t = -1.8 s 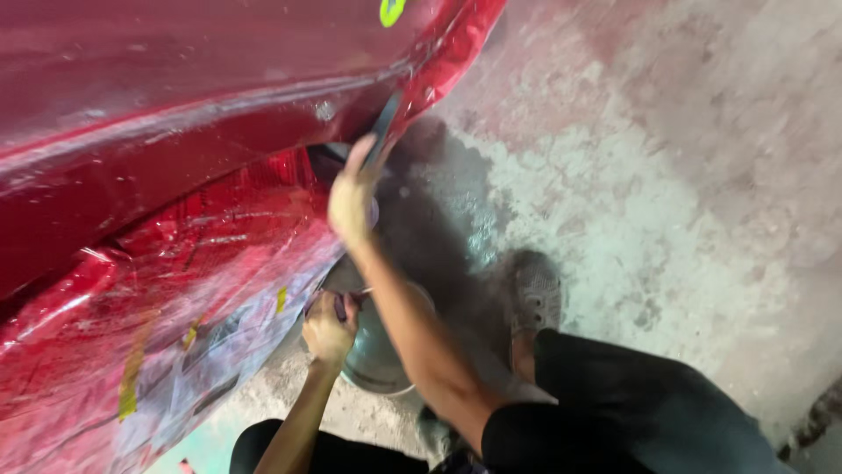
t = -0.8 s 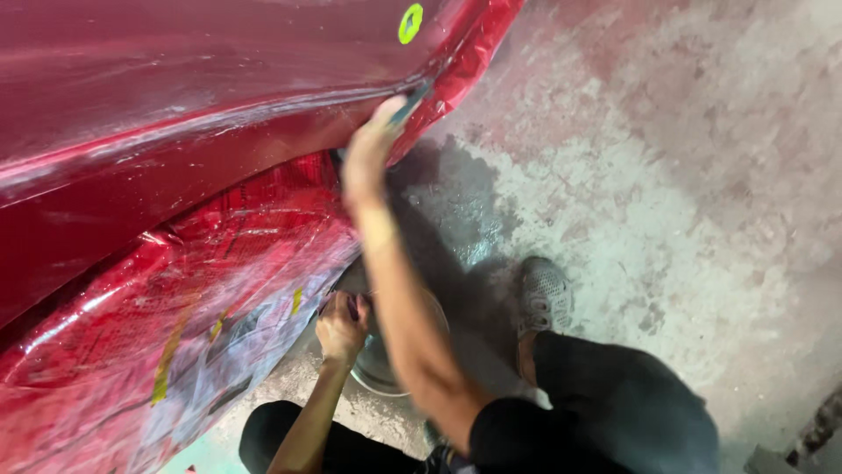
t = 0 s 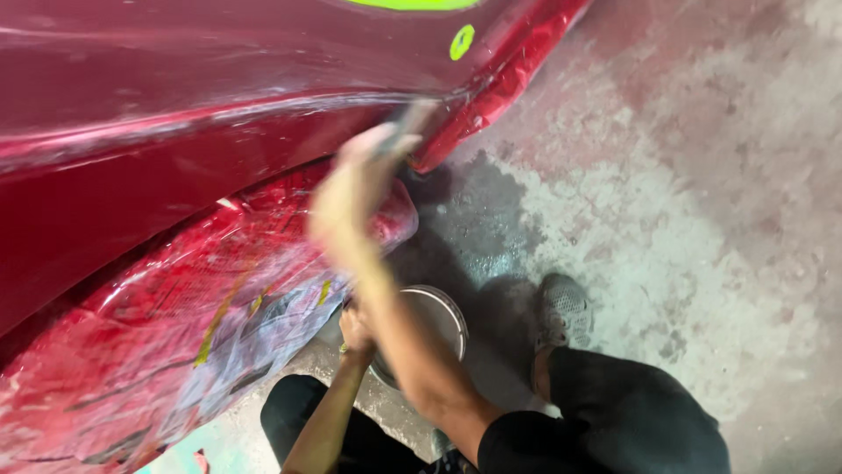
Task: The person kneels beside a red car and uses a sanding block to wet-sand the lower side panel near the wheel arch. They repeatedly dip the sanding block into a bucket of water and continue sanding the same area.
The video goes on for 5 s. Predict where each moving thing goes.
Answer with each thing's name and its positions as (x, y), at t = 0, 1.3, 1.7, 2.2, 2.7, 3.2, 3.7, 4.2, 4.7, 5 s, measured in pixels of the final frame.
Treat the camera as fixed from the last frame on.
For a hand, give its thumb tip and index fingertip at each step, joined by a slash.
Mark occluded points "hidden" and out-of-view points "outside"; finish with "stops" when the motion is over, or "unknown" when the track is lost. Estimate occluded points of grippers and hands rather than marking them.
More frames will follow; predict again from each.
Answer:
grey and yellow sanding block: (399, 132) (450, 115) (401, 148) (404, 145) (381, 146) (271, 151) (291, 100) (287, 99) (163, 105) (148, 118)
purple cloth: (351, 304) (372, 304) (371, 310) (381, 299) (388, 292) (389, 286) (372, 292) (381, 287) stops
left hand: (389, 293)/(378, 294) (378, 295)/(370, 297) (384, 292)/(373, 295) (389, 289)/(377, 294) (401, 285)/(390, 288) (405, 283)/(394, 284) (400, 303)/(387, 286) (399, 291)/(377, 285) stops
right hand: (384, 138)/(414, 109) (426, 104)/(429, 91) (379, 138)/(434, 98) (375, 156)/(422, 110) (370, 164)/(363, 113) (347, 120)/(306, 102) (292, 93)/(213, 64) (304, 119)/(213, 46) (255, 108)/(154, 24) (252, 128)/(149, 40)

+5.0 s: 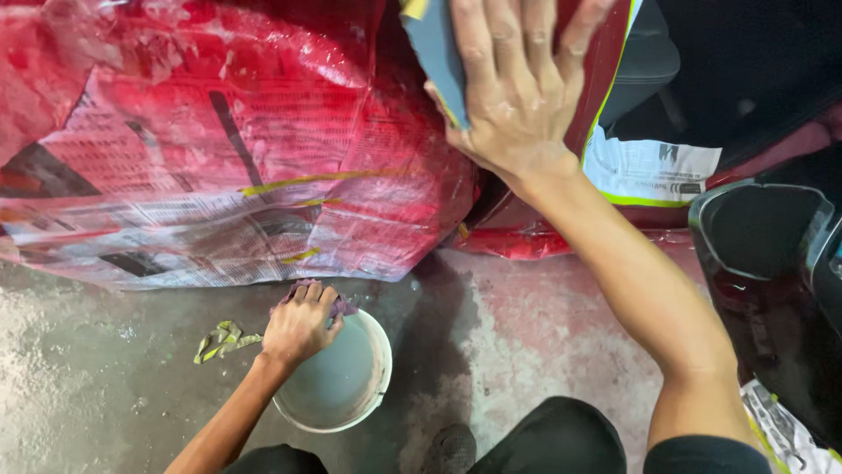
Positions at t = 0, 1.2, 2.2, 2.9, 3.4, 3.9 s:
grey and yellow sanding block: (437, 55) (528, 123) (521, 53) (491, 41) (510, 104) (439, 48)
left hand: (339, 320)/(328, 302) (339, 319)/(327, 302) (334, 307)/(323, 283) (333, 307)/(323, 288) (336, 312)/(324, 292) (336, 314)/(325, 296)
right hand: (471, 122)/(507, 39) (486, 113)/(577, 46) (485, 106)/(555, 29) (486, 95)/(528, 25) (494, 89)/(513, 28) (488, 103)/(494, 29)

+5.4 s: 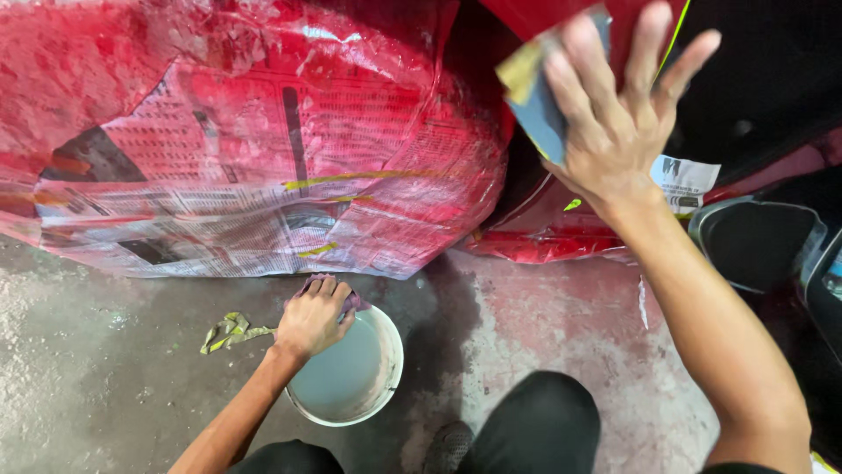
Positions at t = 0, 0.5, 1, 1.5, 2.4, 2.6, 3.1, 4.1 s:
grey and yellow sanding block: (542, 92) (552, 109) (528, 48) (572, 99) (512, 201) (492, 191) (475, 193) (538, 158)
purple cloth: (345, 299) (347, 298) (343, 300) (341, 302) (324, 309) (319, 311) (316, 310) (335, 302)
left hand: (350, 315)/(342, 297) (350, 313)/(341, 296) (348, 313)/(336, 298) (346, 316)/(335, 300) (333, 314)/(320, 303) (329, 318)/(316, 304) (325, 320)/(311, 305) (341, 310)/(330, 291)
right hand: (539, 97)/(551, 34) (525, 133)/(562, 40) (513, 121)/(582, 44) (516, 126)/(592, 56) (476, 197)/(540, 175) (470, 205)/(529, 191) (449, 220)/(500, 201) (513, 151)/(577, 112)

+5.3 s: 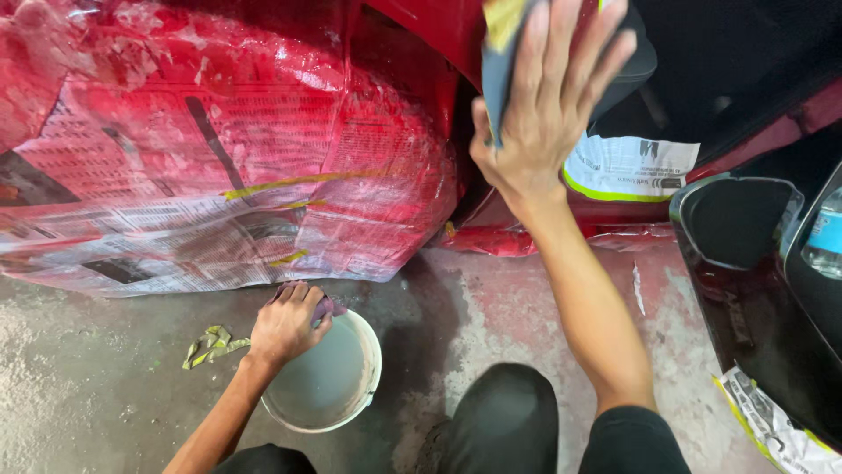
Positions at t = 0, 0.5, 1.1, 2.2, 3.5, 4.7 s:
grey and yellow sanding block: (501, 63) (499, 112) (484, 94) (496, 79) (506, 130) (515, 112)
right hand: (479, 106)/(536, 42) (467, 111)/(533, 47) (461, 117)/(511, 37) (464, 91)/outside (461, 142)/(532, 92) (484, 110)/(541, 31)

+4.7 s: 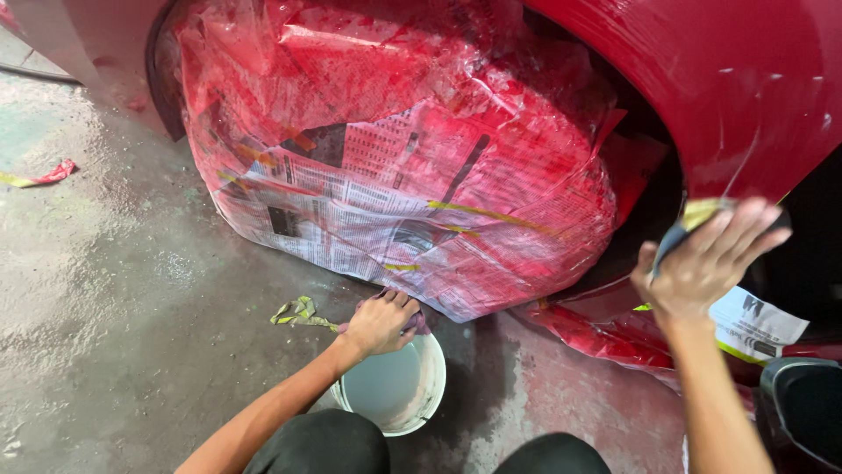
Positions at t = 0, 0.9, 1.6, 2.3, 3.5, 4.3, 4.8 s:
grey and yellow sanding block: (687, 230) (627, 265) (575, 280) (551, 316) hidden (539, 258) (692, 209)
purple cloth: (413, 320) (410, 323) (402, 326) (412, 323) (360, 386) (401, 412) (401, 412)
left hand: (413, 333)/(410, 311) (404, 332)/(400, 314) (391, 330)/(384, 313) (395, 324)/(394, 306) (367, 342)/(378, 325) (499, 265)/(550, 232) (649, 177)/(728, 161)
right hand: (653, 218)/(744, 178) (603, 256)/(666, 237) (546, 275)/(601, 284) (541, 321)/(555, 308) (358, 386)/(359, 351) (394, 364)/(390, 354) (393, 362)/(389, 359)

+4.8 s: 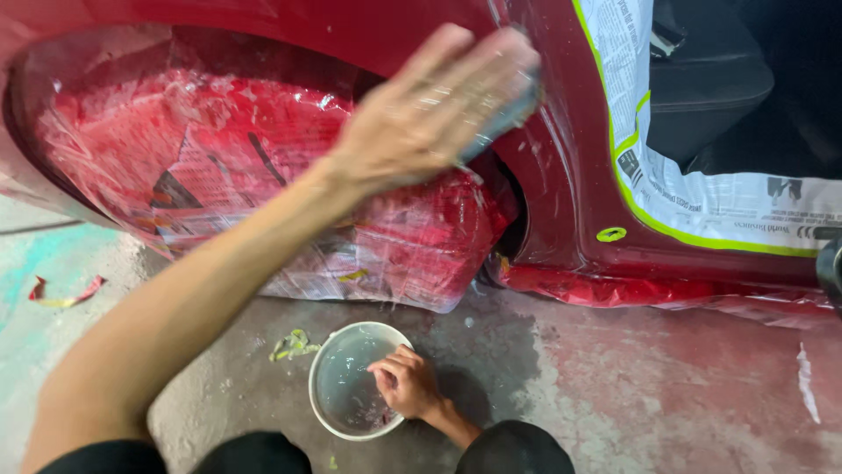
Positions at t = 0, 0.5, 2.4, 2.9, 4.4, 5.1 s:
grey and yellow sanding block: (503, 121) (499, 117) hidden (507, 95) (541, 134) (513, 96)

